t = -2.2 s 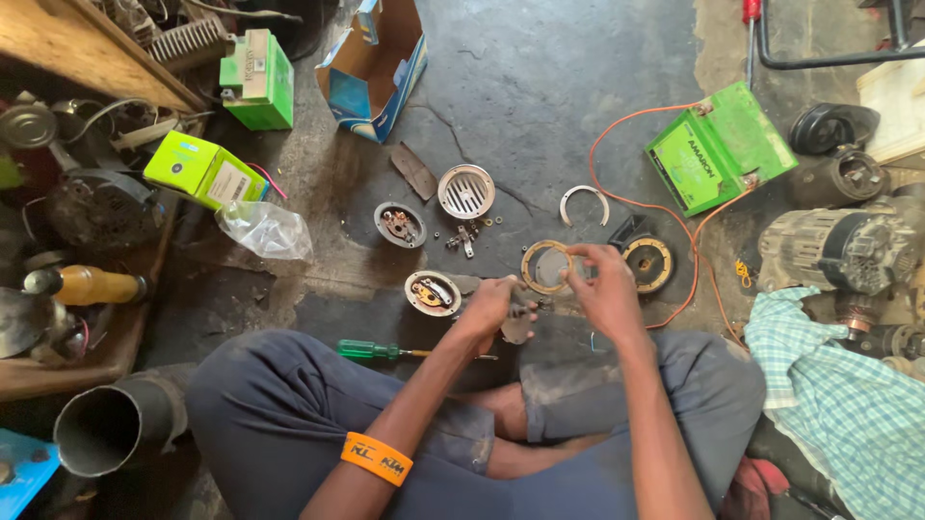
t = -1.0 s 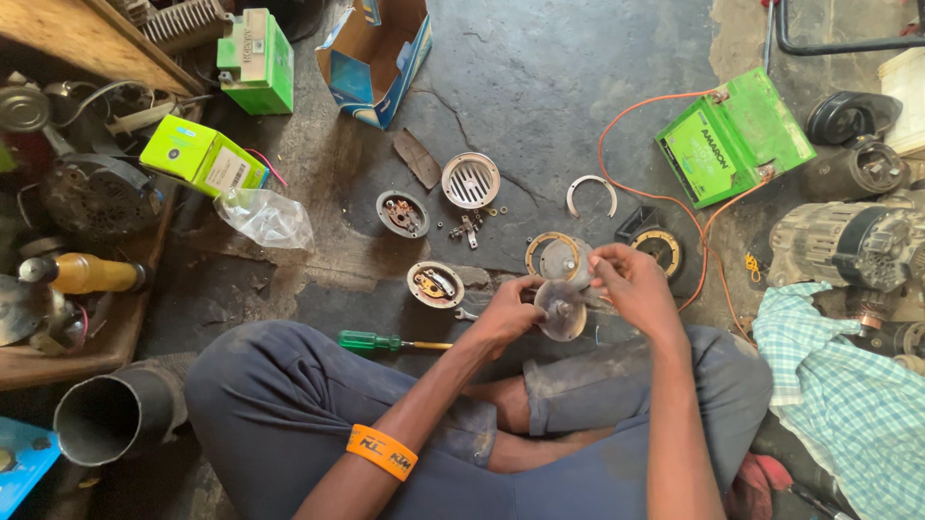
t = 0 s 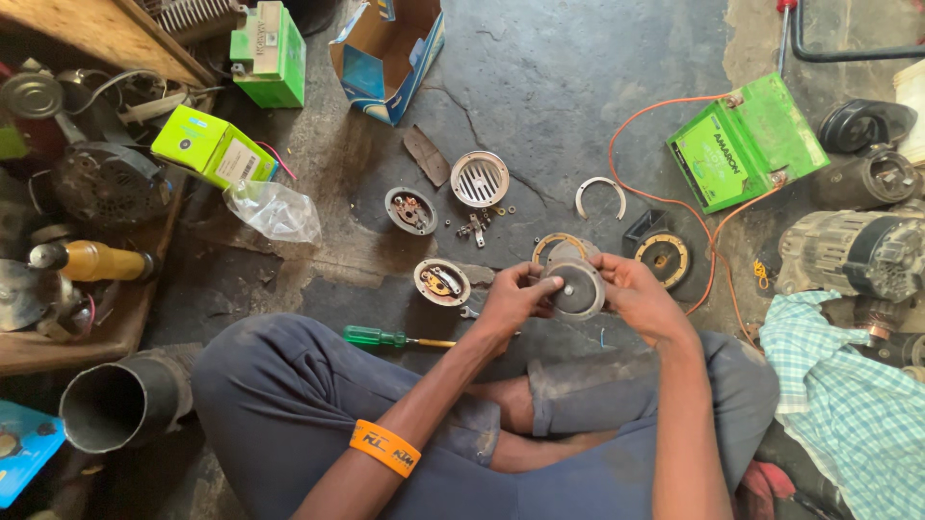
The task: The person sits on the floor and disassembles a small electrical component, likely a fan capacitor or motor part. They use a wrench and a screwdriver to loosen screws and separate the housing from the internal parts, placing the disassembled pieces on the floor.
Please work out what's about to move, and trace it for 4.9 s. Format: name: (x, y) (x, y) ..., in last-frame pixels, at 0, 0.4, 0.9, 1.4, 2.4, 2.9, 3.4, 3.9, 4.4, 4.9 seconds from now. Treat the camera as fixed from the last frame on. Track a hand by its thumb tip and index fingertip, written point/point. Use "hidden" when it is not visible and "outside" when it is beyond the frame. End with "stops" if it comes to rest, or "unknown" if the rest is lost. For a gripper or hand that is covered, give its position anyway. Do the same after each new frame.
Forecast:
metal horn diaphragm with black centre disc: (574, 290) (573, 284) (555, 263) (479, 177) (459, 176) stops
tan gasket ring: (558, 254) (558, 254) (558, 254) (558, 254) (558, 254) (556, 263) (564, 258) (562, 278) (570, 267) (570, 267)
left hand: (560, 280)/(558, 279) (547, 274)/(557, 273) (528, 255)/(536, 250) (447, 168)/(452, 158) (443, 226)/(447, 222) (444, 219)/(448, 218) (444, 228)/(445, 227) (446, 257)/(448, 249) (458, 253)/(466, 247) (459, 236)/(463, 232)
right hand: (585, 279)/(576, 271) (588, 273)/(576, 267) (600, 265)/(587, 262) (597, 259)/(586, 256) (599, 261)/(596, 257) (541, 239)/(539, 235) (584, 200)/(584, 193) (573, 286)/(585, 247) (594, 261)/(613, 246) (654, 259)/(656, 250)

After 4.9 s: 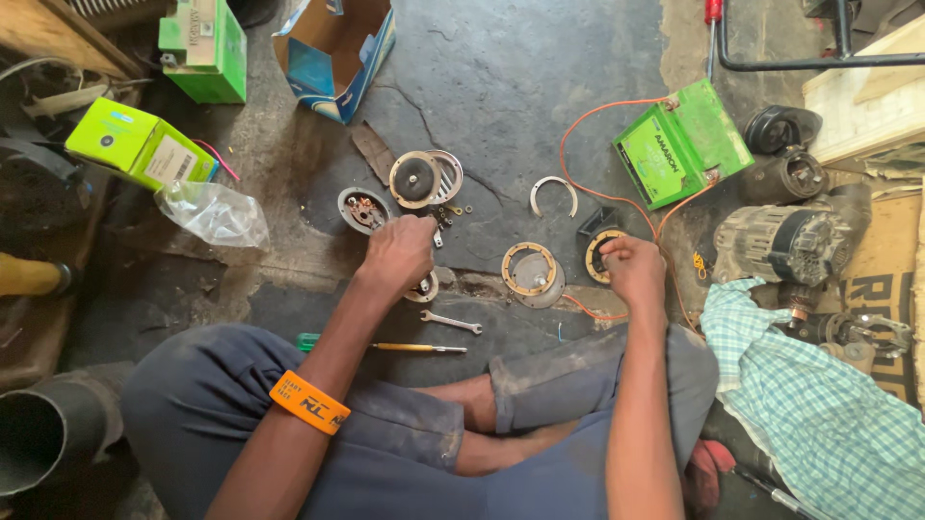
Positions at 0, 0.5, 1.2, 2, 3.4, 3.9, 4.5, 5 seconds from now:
grey metal diaphragm disc with centre stud: (538, 280) (538, 280) (538, 280) (538, 280) (565, 287) (576, 299) (504, 313) (493, 288)
brown sandpaper strip: (371, 150) (371, 150) (371, 150) hidden (647, 237) (649, 238) (547, 269) (507, 308)
left hand: (419, 242)/(423, 238) (432, 238)/(427, 236) (290, 154)/(288, 153) (311, 120)/(312, 117) (563, 287)/(559, 277) (572, 293)/(563, 285) (517, 304)/(509, 286) (482, 276)/(487, 270)
right hand: (606, 259)/(608, 250) (588, 259)/(618, 237) (586, 243)/(591, 231) (572, 237)/(582, 220) (661, 245)/(674, 217) (661, 241)/(670, 222) (553, 272)/(549, 257) (516, 292)/(508, 284)

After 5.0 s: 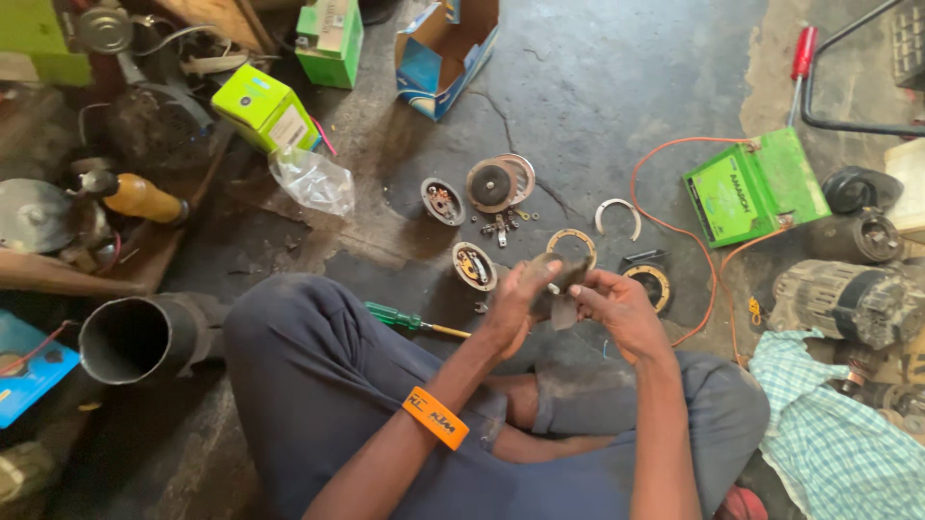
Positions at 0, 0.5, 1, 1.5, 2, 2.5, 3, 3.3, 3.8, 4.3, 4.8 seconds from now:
grey metal diaphragm disc with centre stud: (558, 282) (550, 284) (546, 282) (548, 271) (567, 263) (608, 280) (703, 337) hidden hidden hidden hidden
left hand: (550, 268)/(552, 266) (573, 282)/(558, 256) (580, 294)/(580, 271) (561, 259)/(594, 267) (560, 257)/(594, 264) (575, 270)/(605, 273) (597, 285)/(624, 293) (587, 296)/(586, 289) (583, 299)/(584, 291) (579, 298)/(579, 294) (585, 312)/(584, 302)
right hand: (576, 291)/(569, 284) (571, 289)/(559, 286) (577, 300)/(565, 308) (573, 292)/(567, 307) (564, 295)/(560, 314) (573, 304)/(560, 315) (575, 307)/(556, 319) (540, 312)/(539, 294) (556, 291)/(546, 279) (553, 288)/(545, 278) (547, 282)/(538, 274)

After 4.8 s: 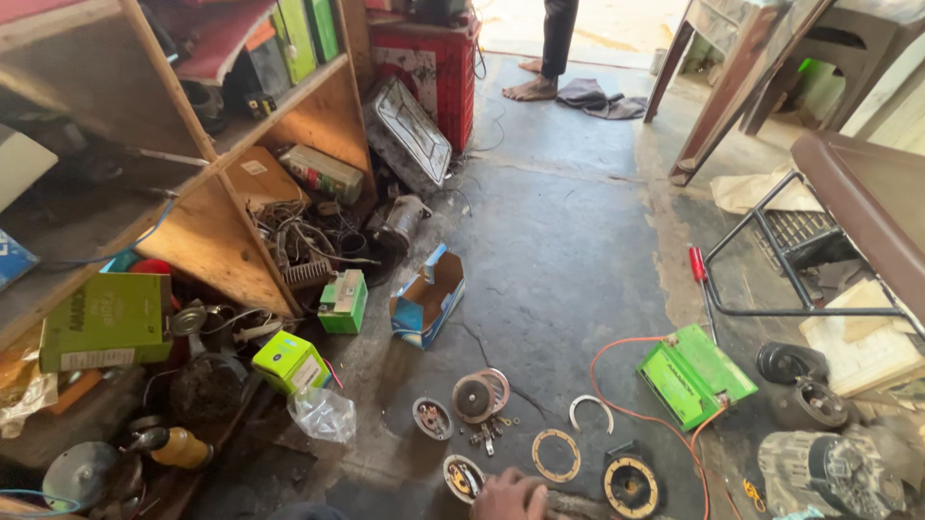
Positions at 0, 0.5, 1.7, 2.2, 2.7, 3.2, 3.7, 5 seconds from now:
grey metal diaphragm disc with centre stud: hidden hidden (477, 449) (488, 458) (502, 466) (504, 477) (512, 476) (519, 479)
brown sandpaper strip: hidden hidden (542, 454) (556, 461) (537, 464) (520, 486) (526, 489) hidden
left hand: (546, 493)/(546, 485) (552, 486)/(559, 479) (440, 411)/(491, 414) (465, 424)/(503, 423) (491, 433)/(511, 428) (501, 440)/(518, 451) (509, 452)/(519, 452) (523, 453)/(533, 440)
right hand: (518, 473)/(511, 467) (518, 474)/(510, 470) (573, 426)/(525, 413) (555, 463)/(553, 458) (543, 466)/(536, 449) (539, 480)/(519, 479) (528, 477)/(524, 465) (526, 471)/(515, 471)

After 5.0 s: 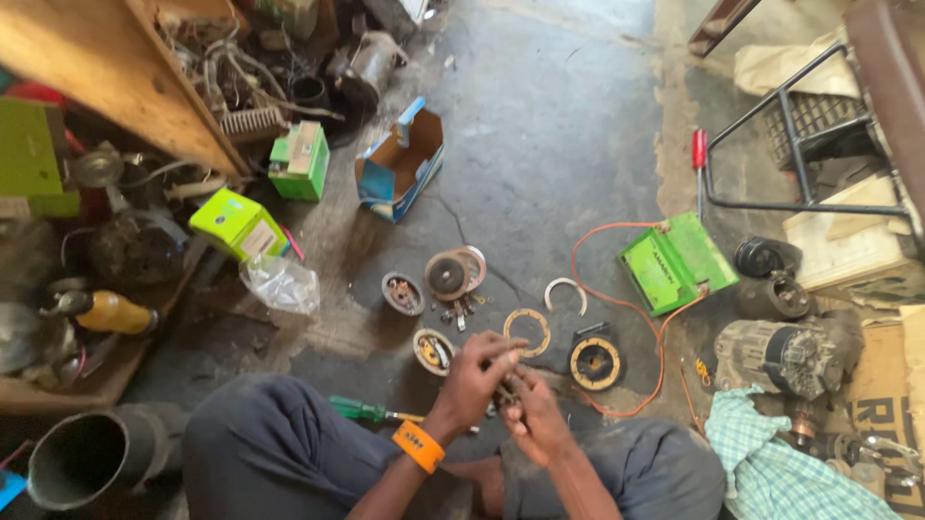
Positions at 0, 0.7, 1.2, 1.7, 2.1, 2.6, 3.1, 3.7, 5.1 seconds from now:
grey metal diaphragm disc with centre stud: (506, 384) (478, 366) (481, 364) (478, 363) (481, 366) (481, 367) (479, 366) (482, 370) (487, 383)
left hand: (513, 359)/(523, 345) (446, 317)/(490, 336) (452, 319)/(492, 339) (451, 319)/(491, 340) (455, 321)/(495, 344) (455, 321)/(493, 348) (453, 322)/(492, 345) (475, 337)/(499, 354) (487, 354)/(484, 386)
right hand: (510, 373)/(499, 371) (524, 369)/(520, 349) (527, 359)/(533, 343) (522, 377)/(521, 346) (515, 374)/(524, 350) (538, 365)/(535, 356) (533, 364)/(515, 363) (514, 374)/(512, 360) (495, 385)/(495, 388)

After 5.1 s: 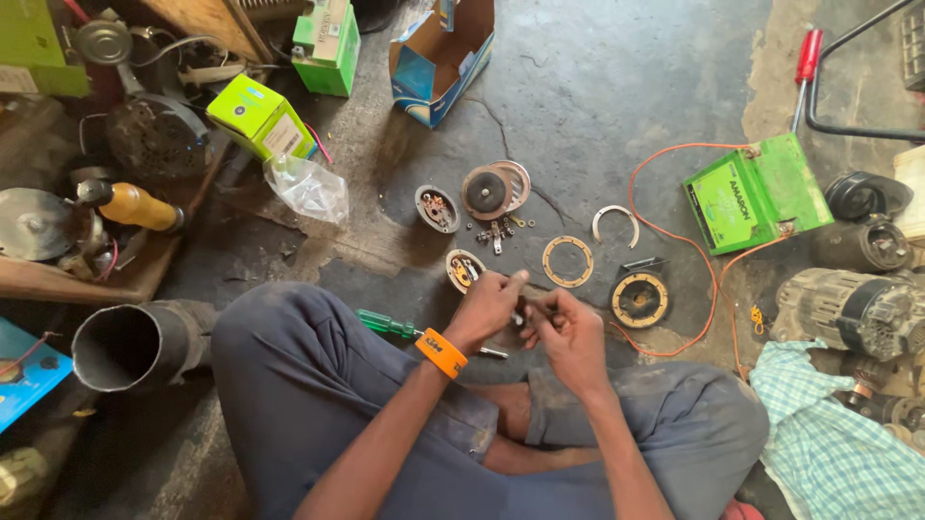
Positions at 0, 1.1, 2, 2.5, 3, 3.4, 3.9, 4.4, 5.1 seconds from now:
grey metal diaphragm disc with centre stud: (520, 305) (518, 309) (543, 284) (539, 302) (529, 302) (522, 303) (521, 285) (522, 300) (540, 292)
brown sandpaper strip: (539, 300) (540, 309) (564, 293) (568, 301) (558, 308) (545, 303) (539, 320) (552, 297) (571, 293)
left hand: (524, 275)/(517, 308) (528, 281)/(529, 294) (521, 266)/(539, 267) (545, 290)/(560, 280) (518, 282)/(531, 275) (520, 282)/(534, 288) (504, 269)/(507, 256) (529, 282)/(538, 290) (528, 262)/(556, 275)
right hand: (530, 309)/(530, 313) (529, 318)/(531, 316) (563, 322)/(557, 313) (562, 302)/(559, 296) (543, 302)/(542, 305) (535, 312)/(536, 312) (531, 323)/(527, 323) (541, 299)/(541, 297) (558, 290)/(557, 290)

